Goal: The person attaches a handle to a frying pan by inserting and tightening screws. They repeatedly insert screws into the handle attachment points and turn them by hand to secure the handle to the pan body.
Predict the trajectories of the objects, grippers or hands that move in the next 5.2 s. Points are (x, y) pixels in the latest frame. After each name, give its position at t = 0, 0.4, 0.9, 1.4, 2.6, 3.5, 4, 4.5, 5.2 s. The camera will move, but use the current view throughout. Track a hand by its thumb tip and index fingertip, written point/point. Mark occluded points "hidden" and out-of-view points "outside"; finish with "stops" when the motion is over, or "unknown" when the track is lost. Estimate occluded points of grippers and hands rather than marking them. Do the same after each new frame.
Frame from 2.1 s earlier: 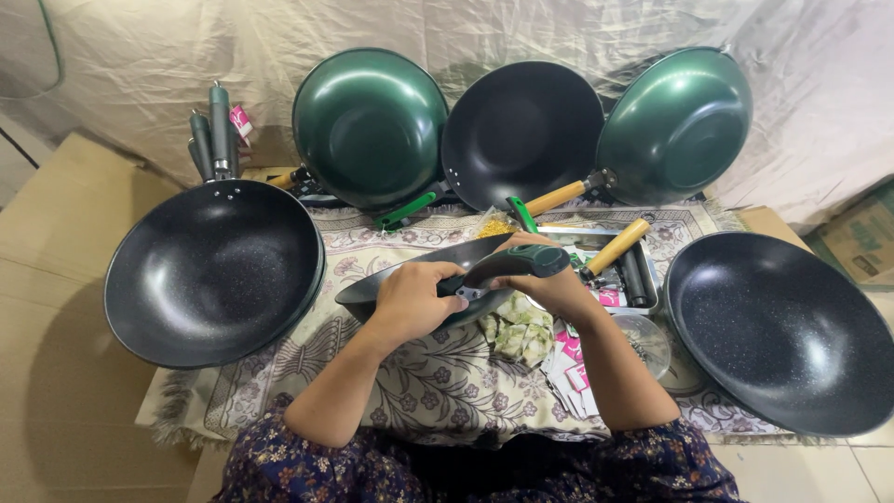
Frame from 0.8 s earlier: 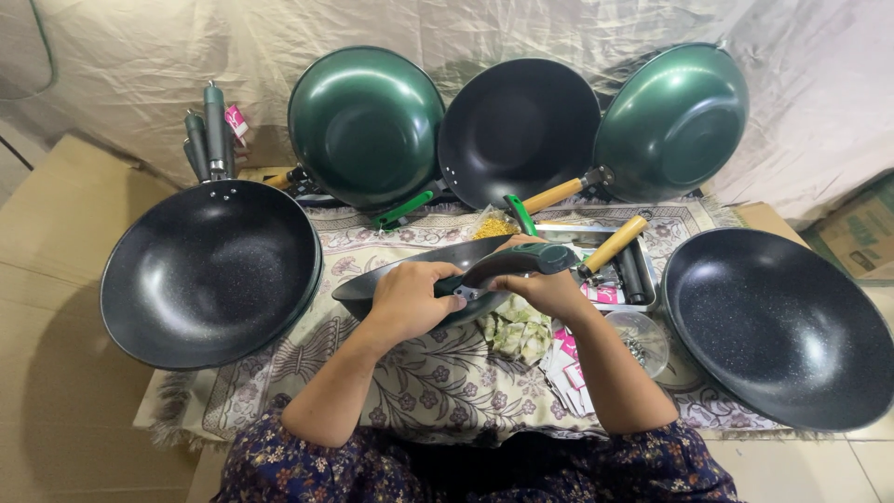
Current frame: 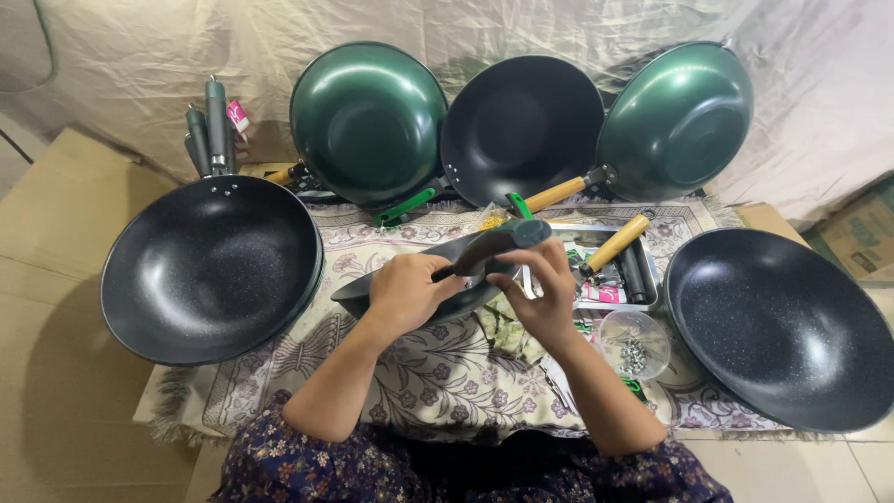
small silver screw: hidden hidden hidden hidden hidden hidden (612, 336) (521, 215) hidden
right hand: (492, 276)/(503, 257) (476, 287)/(473, 280) (473, 284)/(474, 278) (474, 282)/(477, 282) (624, 334)/(618, 333) (630, 343)/(627, 347) (612, 334)/(626, 330) (533, 227)/(529, 214) (464, 259)/(454, 261)

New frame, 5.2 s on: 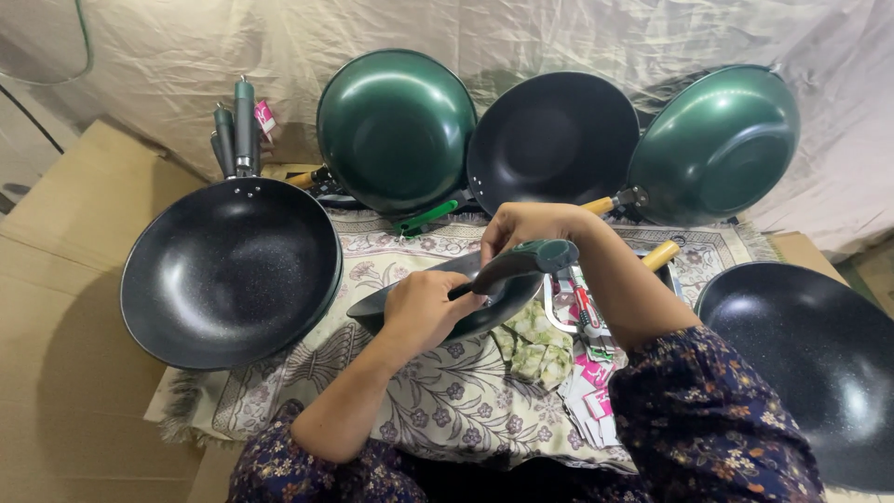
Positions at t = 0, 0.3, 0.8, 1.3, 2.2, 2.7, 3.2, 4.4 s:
green frying pan with dark green handle: (454, 293) (454, 294) (457, 295) (458, 295) (470, 290) stops
left hand: (490, 286)/(469, 309) (491, 285)/(470, 309) (492, 286)/(473, 308) (488, 285)/(479, 305) (483, 287)/(487, 285) (489, 286)/(488, 290) (488, 287)/(488, 286) (483, 284)/(484, 294)
right hand: (492, 274)/(481, 275) (491, 279)/(485, 284) (484, 263)/(472, 273) (498, 279)/(460, 242) (626, 333)/(624, 326) (640, 374)/(636, 366) (636, 360)/(634, 356) (647, 368)/(640, 367)

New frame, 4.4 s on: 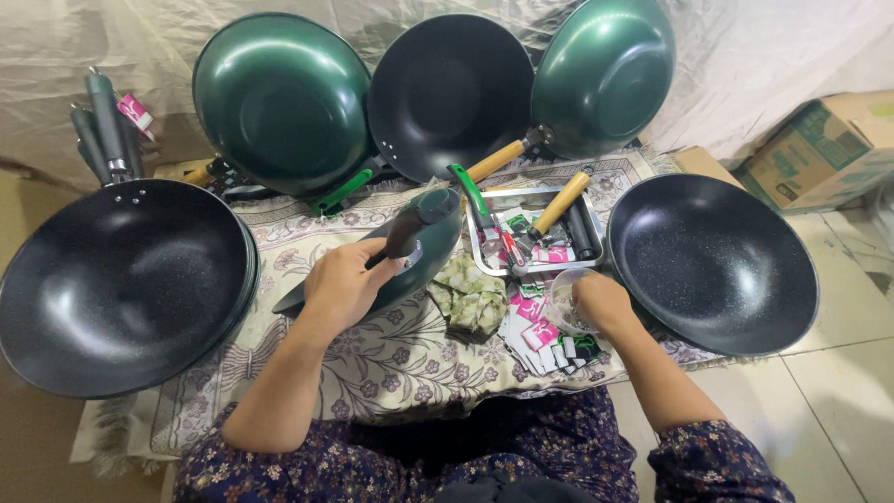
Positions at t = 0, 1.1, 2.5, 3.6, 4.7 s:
small silver nut: hidden (513, 274) (427, 263) stops
left hand: (395, 258)/(401, 268) (398, 262)/(405, 249) (406, 259)/(409, 265) stops
right hand: (582, 304)/(576, 304) (516, 283)/(520, 274) (435, 261)/(429, 259) (432, 257)/(429, 250) (434, 254)/(431, 250)

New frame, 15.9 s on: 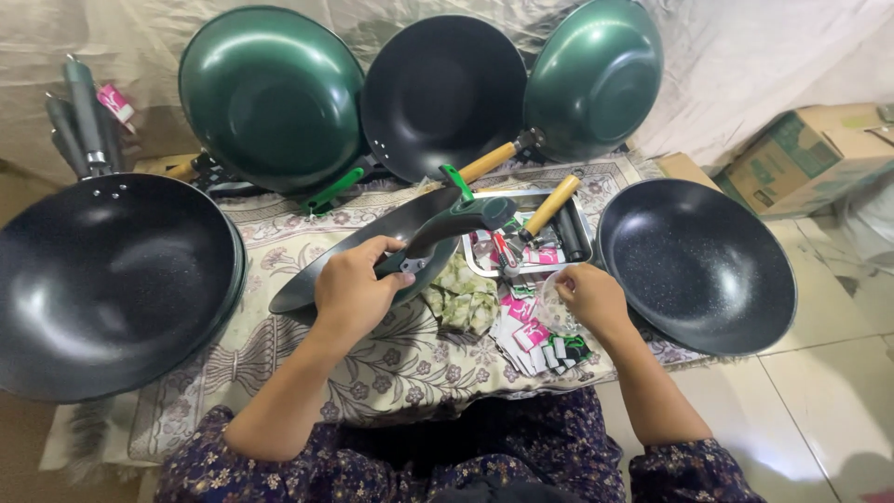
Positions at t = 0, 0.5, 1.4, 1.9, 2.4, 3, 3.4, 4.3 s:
green frying pan with dark green handle: (384, 257) (384, 256) (381, 257) (380, 258) (377, 259) (364, 266) stops
small silver screw: hidden hidden hidden (560, 291) (528, 255) (405, 233) hidden hidden
right hand: (559, 286)/(560, 286) (564, 297)/(564, 293) (564, 304)/(563, 303) (564, 298)/(561, 294) (531, 264)/(529, 252) (410, 242)/(399, 232) (412, 272)/(386, 265) (408, 272)/(375, 263)

